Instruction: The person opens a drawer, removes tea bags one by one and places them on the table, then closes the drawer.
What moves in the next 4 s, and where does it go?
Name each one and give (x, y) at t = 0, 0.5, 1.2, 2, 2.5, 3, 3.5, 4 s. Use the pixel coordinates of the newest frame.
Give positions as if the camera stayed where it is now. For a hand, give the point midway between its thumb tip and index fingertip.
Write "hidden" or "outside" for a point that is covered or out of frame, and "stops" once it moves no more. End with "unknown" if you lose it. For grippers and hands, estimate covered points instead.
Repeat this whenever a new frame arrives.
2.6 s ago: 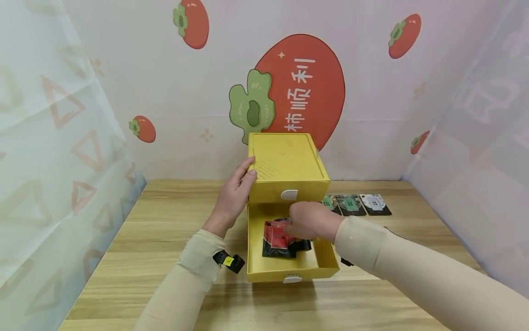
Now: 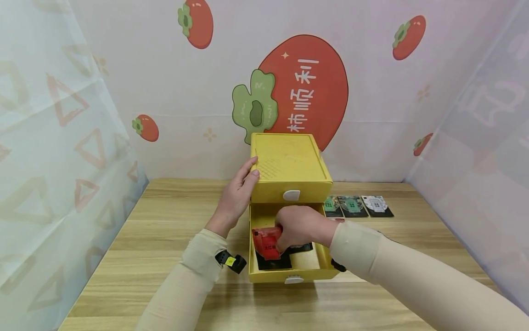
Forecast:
red and black tea bag: (269, 246) (275, 239) (288, 218) (309, 203) (343, 180) (367, 179) (369, 201) (369, 218)
right hand: (279, 247) (284, 242) (291, 218) (313, 203) (348, 180) (372, 179) (374, 201) (374, 220)

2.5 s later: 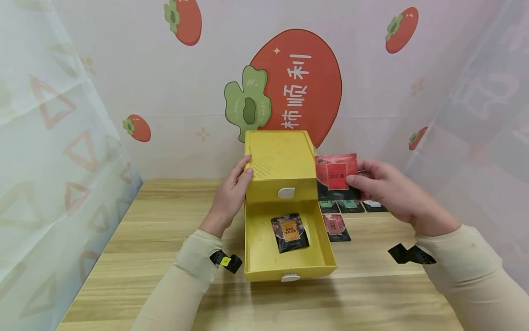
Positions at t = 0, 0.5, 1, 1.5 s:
red and black tea bag: (337, 177) (362, 175) (364, 197) (365, 214)
right hand: (342, 176) (366, 174) (369, 197) (370, 216)

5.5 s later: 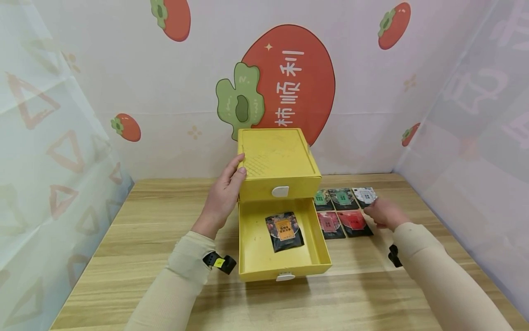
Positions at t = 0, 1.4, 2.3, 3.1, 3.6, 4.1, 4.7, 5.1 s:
right hand: (368, 216) (322, 189) (289, 227) (280, 235) (283, 236) (282, 235) (286, 240) (290, 240)

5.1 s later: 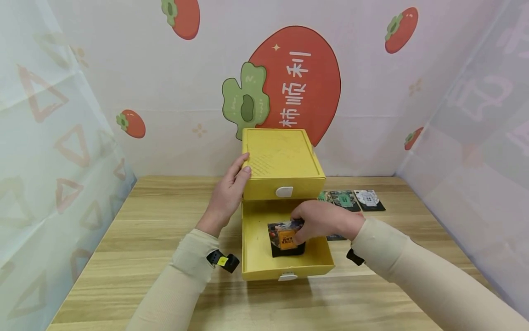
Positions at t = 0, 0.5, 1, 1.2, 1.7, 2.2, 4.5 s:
orange and black tea bag: (286, 238) (289, 225) (300, 216) (303, 213) (323, 198) (359, 180) hidden
right hand: (294, 240) (290, 225) (299, 213) (304, 212) (331, 204) (366, 185) unknown

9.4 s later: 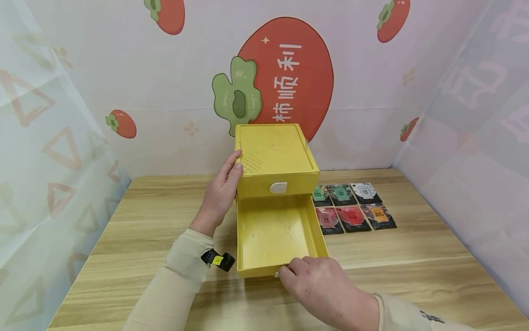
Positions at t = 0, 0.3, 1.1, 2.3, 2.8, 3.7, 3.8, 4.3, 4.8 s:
yellow drawer with white handle: (281, 238) (281, 238) (280, 226) (275, 209) (274, 204) stops
right hand: (283, 279) (283, 278) (282, 247) (279, 210) (276, 205) (273, 219) (271, 223) (272, 224) (275, 229)

